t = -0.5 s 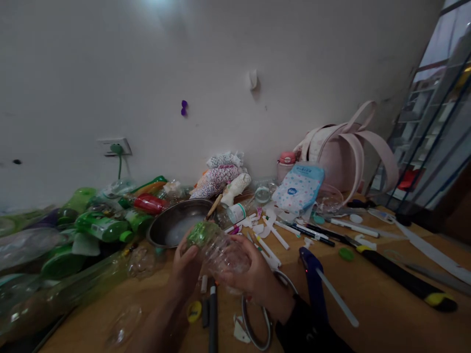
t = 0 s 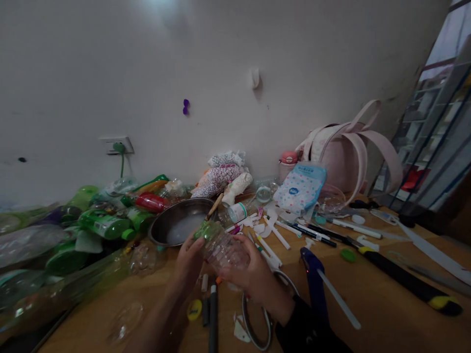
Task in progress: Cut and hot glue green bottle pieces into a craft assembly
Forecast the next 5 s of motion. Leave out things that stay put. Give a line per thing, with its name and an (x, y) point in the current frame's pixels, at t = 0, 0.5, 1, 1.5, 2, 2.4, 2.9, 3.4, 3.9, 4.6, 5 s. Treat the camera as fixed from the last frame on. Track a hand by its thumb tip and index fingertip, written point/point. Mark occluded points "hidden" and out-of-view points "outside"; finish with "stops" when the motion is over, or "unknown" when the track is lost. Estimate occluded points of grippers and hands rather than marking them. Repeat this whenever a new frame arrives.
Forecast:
clear plastic bottle with green end piece: (220, 248) (221, 248) (220, 256) (220, 255) (227, 240) (222, 246) stops
left hand: (206, 236)/(211, 225) (205, 235)/(213, 227) (199, 235)/(211, 231) (204, 238)/(208, 236) unknown
right hand: (218, 273)/(228, 241) (219, 273)/(229, 241) (222, 266)/(226, 243) (222, 264)/(225, 244) (220, 267)/(236, 231) (226, 272)/(230, 236) (224, 271)/(232, 236) (223, 270)/(234, 235) (224, 269)/(234, 237) (223, 272)/(231, 238) (231, 264)/(232, 237)

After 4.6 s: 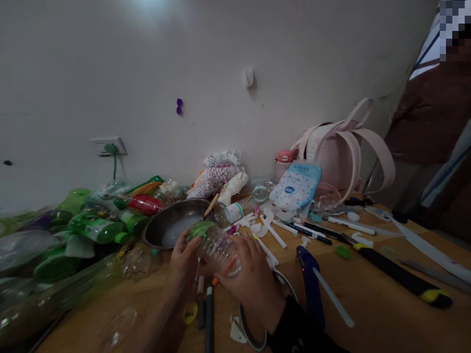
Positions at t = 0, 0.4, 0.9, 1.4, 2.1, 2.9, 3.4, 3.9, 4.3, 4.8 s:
clear plastic bottle with green end piece: (216, 247) (217, 245) (215, 248) (214, 250) (219, 243) (210, 259) (219, 266) (221, 267) (218, 265) (204, 256)
left hand: (203, 235)/(198, 231) (192, 232)/(202, 229) (195, 236)/(197, 224) (199, 239)/(197, 224) (189, 231)/(197, 225) (178, 229)/(197, 231) (189, 239)/(203, 230) (192, 239)/(205, 233) (180, 233)/(204, 225) (185, 237)/(200, 233)
right hand: (220, 273)/(227, 239) (227, 265)/(228, 238) (216, 276)/(228, 240) (215, 278)/(226, 243) (218, 272)/(233, 236) (221, 254)/(215, 263) (233, 244)/(210, 270) (234, 243)/(212, 270) (233, 243)/(206, 272) (294, 351)/(271, 334)

